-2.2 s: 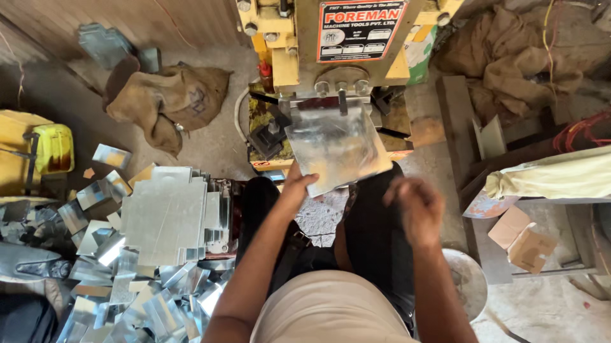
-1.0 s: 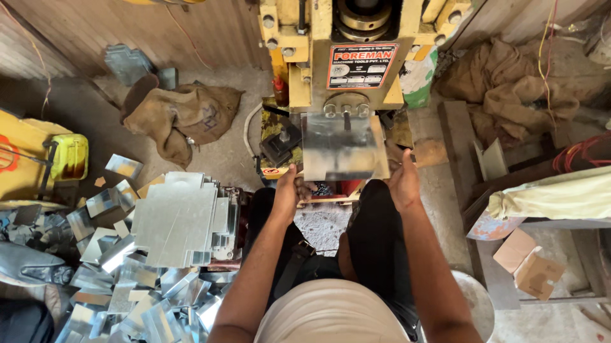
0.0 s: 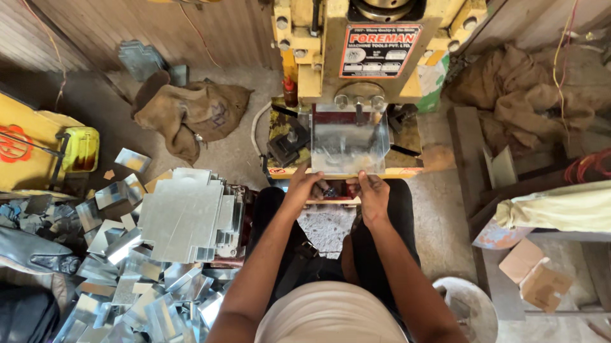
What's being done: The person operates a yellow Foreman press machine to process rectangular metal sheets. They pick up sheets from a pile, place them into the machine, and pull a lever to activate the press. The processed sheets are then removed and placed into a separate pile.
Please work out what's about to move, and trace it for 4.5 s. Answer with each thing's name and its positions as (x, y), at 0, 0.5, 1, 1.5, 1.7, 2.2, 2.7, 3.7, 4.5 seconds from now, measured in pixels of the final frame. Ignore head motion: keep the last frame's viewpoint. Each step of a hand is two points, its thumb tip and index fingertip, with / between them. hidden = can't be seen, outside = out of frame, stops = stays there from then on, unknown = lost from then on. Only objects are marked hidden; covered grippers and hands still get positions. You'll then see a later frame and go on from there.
notched galvanized metal sheet: (349, 143) (354, 131) (360, 151) (354, 142) (351, 131) (354, 133) (354, 137) (103, 259) (103, 259)
notched galvanized metal sheet: (181, 216) (181, 216) (181, 216) (181, 216) (181, 216) (181, 216) (181, 216) (177, 230) (215, 206)
left hand: (320, 174)/(318, 162) (355, 167)/(345, 155) (352, 162)/(362, 174) (327, 173)/(316, 154) (318, 158)/(310, 137) (320, 159)/(307, 143) (330, 166)/(318, 146) (184, 207)/(159, 206) (192, 210)/(179, 219)
right hand: (361, 173)/(355, 178) (382, 177)/(363, 179) (416, 173)/(385, 171) (371, 171)/(390, 143) (371, 157)/(389, 133) (373, 153)/(388, 137) (394, 153)/(393, 145) (294, 227)/(286, 230) (310, 241)/(306, 215)

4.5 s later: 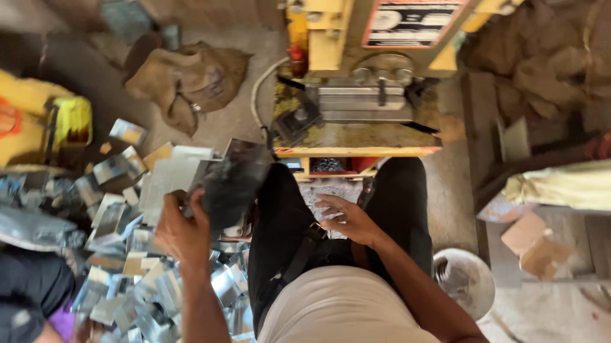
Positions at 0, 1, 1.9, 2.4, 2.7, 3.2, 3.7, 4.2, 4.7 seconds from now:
notched galvanized metal sheet: (229, 189) (370, 146) (392, 143) (360, 153) (365, 144) (363, 136) (369, 117) (370, 124) (366, 133)
left hand: (201, 189)/(188, 198) (322, 160)/(325, 161) (328, 173)/(356, 166) (335, 169)/(335, 163) (324, 169)/(327, 171) (318, 159)/(324, 166) (308, 149)/(334, 147) (339, 152)/(362, 163) (335, 158)/(333, 147)
right hand: (323, 223)/(319, 196) (414, 164)/(410, 149) (431, 160)/(427, 146) (440, 183)/(437, 172) (402, 179)/(402, 167) (427, 161)/(401, 158) (430, 130)/(401, 129) (425, 134)/(422, 136) (370, 172)/(361, 170)

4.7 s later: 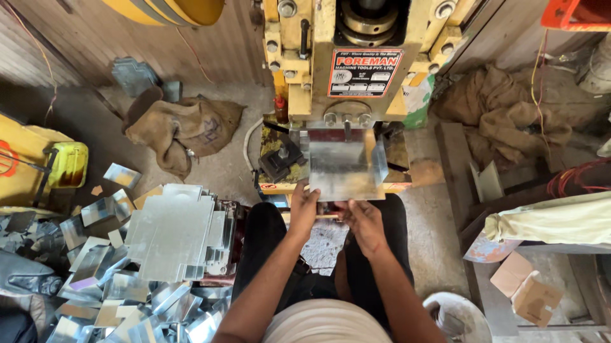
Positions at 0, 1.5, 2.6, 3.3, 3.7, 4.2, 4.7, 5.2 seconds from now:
notched galvanized metal sheet: (346, 165) (360, 187) (346, 146) (325, 187) (133, 298) (132, 310) stops
notched galvanized metal sheet: (170, 232) (170, 232) (170, 232) (170, 232) (170, 232) (171, 235) (261, 222) (349, 204)
left hand: (319, 188)/(317, 179) (334, 192)/(340, 203) (314, 172)/(301, 156) (303, 229)/(298, 211) (243, 210)/(237, 202) (146, 234)/(115, 249) (231, 213)/(217, 219) (321, 224)/(311, 211)
right hand: (352, 200)/(344, 198) (408, 181)/(371, 175) (363, 168)/(382, 152) (367, 192)/(374, 185) (273, 244)/(267, 242) (325, 239)/(319, 238) (334, 253)/(331, 226) (376, 230)/(377, 223)

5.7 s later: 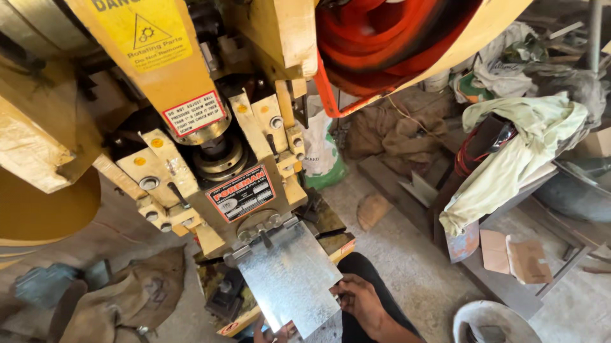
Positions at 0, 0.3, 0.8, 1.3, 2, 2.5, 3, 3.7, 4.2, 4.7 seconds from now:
notched galvanized metal sheet: (289, 276) (294, 275) (255, 267) (268, 255) (271, 256) (273, 249) (270, 252) (265, 248) (267, 242) (292, 225)
left hand: (281, 317)/(259, 301) (289, 317)/(266, 303) (237, 314)/(230, 304) (245, 300)/(243, 293) (231, 298)/(241, 289) (231, 300)/(254, 282) (261, 286)/(251, 266) (242, 293)/(249, 286) (219, 294)/(244, 288) (250, 284)/(265, 268)
right hand: (344, 284)/(337, 281) (343, 281)/(342, 281) (307, 270)/(299, 267) (314, 258)/(310, 241) (324, 240)/(312, 242) (307, 232)/(299, 228) (328, 292)/(320, 298) (308, 244)/(304, 233) (323, 227)/(309, 228) (316, 226)/(307, 218)

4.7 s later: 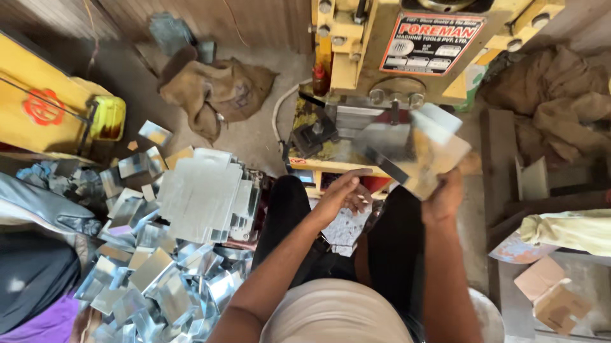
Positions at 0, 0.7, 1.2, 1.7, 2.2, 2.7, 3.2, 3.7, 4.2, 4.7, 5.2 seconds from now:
notched galvanized metal sheet: (412, 152) (377, 148) (382, 136) (385, 166) (376, 141) (376, 135) (381, 141) (328, 184) hidden hidden hidden
notched galvanized metal sheet: (199, 195) (199, 195) (199, 195) (199, 195) (199, 195) (199, 195) (199, 195) (199, 195) (199, 195) (204, 210) (295, 208)
left hand: (352, 179)/(365, 174) (343, 173)/(342, 168) (363, 193)/(362, 192) (368, 182)/(365, 197) (351, 173)/(334, 147) (345, 157)/(332, 139) (351, 171)/(332, 142) (321, 233)/(324, 221) (241, 196)/(228, 188) (167, 210)/(133, 218) (259, 193)/(255, 198)
right hand: (441, 168)/(436, 156) (383, 182)/(374, 186) (394, 184)/(380, 184) (437, 184)/(406, 175) (392, 171)/(416, 146) (396, 161)/(416, 145) (421, 162)/(415, 151) (363, 199)/(372, 183) (282, 258)/(274, 253) (322, 241)/(312, 238) (358, 256)/(359, 220)

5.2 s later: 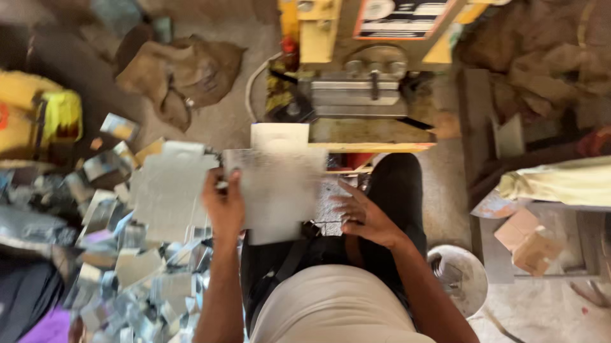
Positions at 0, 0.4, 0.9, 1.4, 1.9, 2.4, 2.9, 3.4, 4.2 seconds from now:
notched galvanized metal sheet: (277, 183) (361, 145) (354, 135) (365, 122) (379, 131) (368, 141) (352, 128) (361, 112) (360, 123)
left hand: (237, 172)/(234, 177) (325, 164)/(323, 155) (322, 152)/(325, 152) (300, 147)/(317, 146) (322, 170)/(349, 158) (331, 166)/(335, 159) (308, 148)/(315, 146) (291, 144)/(317, 146) (332, 158)/(326, 144)
right hand: (346, 225)/(344, 189) (397, 171)/(408, 150) (398, 149)/(401, 134) (430, 145)/(406, 137) (379, 191)/(374, 176) (417, 169)/(426, 151) (402, 151)/(398, 138) (428, 130)/(402, 130) (365, 162)/(360, 157)

